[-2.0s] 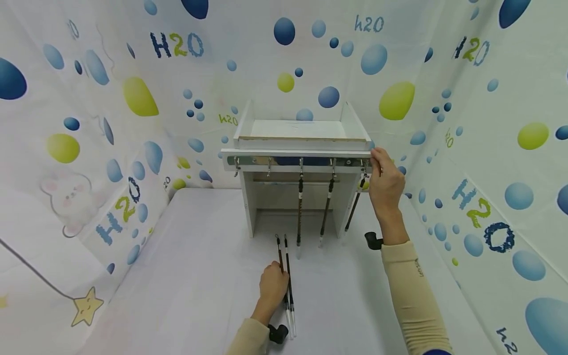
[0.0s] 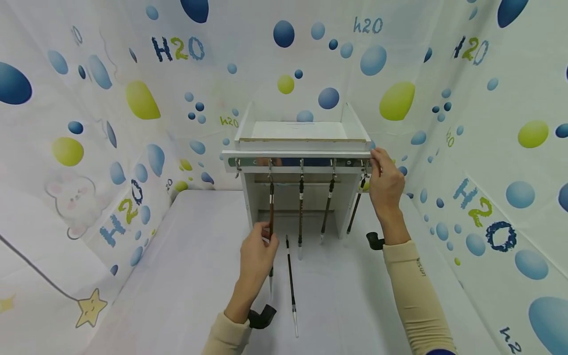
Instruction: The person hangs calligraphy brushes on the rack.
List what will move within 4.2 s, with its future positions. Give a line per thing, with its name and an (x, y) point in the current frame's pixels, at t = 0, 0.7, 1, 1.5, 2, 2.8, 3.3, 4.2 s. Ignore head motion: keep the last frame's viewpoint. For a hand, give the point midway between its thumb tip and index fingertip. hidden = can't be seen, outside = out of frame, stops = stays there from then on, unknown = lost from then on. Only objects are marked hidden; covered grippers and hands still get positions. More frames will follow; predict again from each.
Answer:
brown-handled calligraphy brush: (271, 240) (269, 235) (269, 234) (269, 233) (270, 225) (270, 213) stops
left hand: (266, 229) (264, 226) (264, 225) (264, 225) (265, 223) (266, 215) stops

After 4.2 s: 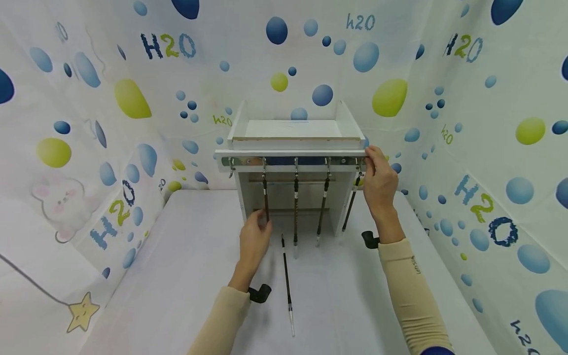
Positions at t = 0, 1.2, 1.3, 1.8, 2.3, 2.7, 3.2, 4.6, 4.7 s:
dark-handled calligraphy brush: (288, 281) (288, 281) (288, 281) (288, 280) (288, 279) (286, 277) (284, 276) (268, 244) (263, 240)
left hand: (261, 216) (281, 266) (281, 268) (281, 272) (280, 272) (280, 271) (279, 268) (262, 236) (257, 233)

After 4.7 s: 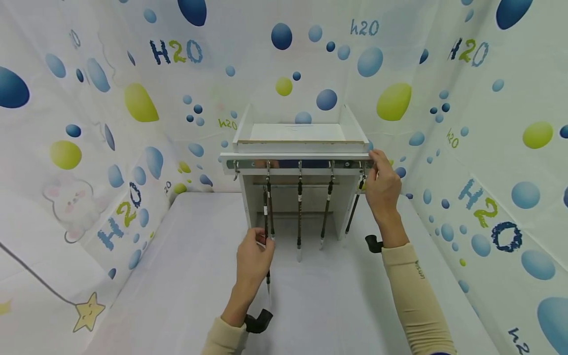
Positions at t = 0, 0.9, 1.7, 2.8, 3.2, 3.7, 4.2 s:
dark-handled calligraphy brush: (267, 243) (243, 232) (242, 231) (242, 226) (243, 219) stops
left hand: (261, 235) (237, 227) (236, 225) (235, 223) (237, 219) stops

